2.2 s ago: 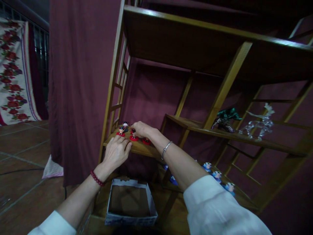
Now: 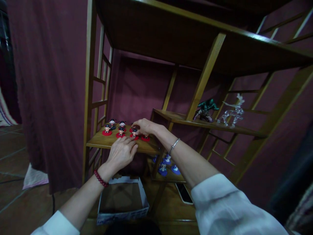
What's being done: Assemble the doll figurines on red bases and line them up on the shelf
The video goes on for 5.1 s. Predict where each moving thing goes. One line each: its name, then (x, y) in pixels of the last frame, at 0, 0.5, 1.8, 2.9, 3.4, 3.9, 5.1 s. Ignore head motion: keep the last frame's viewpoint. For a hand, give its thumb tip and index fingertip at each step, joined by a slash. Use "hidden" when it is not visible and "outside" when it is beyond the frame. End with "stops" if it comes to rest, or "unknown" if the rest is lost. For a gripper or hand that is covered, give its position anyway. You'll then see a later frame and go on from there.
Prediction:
left hand: (137, 145)/(137, 143) (137, 145)/(137, 143) (137, 145)/(137, 142) (136, 146)/(136, 143) (131, 173)/(135, 165) (122, 214)/(124, 208) outside/(132, 214)
right hand: (137, 134)/(132, 128) (146, 138)/(141, 132) (135, 137)/(131, 130) (136, 130)/(133, 124) (127, 182)/(123, 181) (135, 217)/(128, 207) (136, 216)/(130, 209)

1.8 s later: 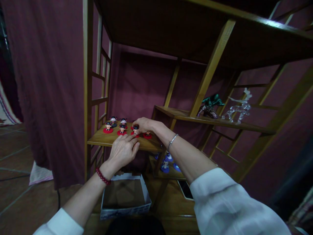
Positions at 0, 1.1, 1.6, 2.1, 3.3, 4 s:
left hand: (139, 143)/(139, 140) (138, 144)/(138, 140) (133, 171)/(137, 163) (125, 211)/(127, 204) (133, 231)/(135, 210) (132, 228)/(133, 207)
right hand: (137, 135)/(132, 128) (138, 128)/(134, 121) (129, 181)/(126, 179) (138, 213)/(131, 203) (139, 212)/(133, 205) (135, 209)/(131, 204)

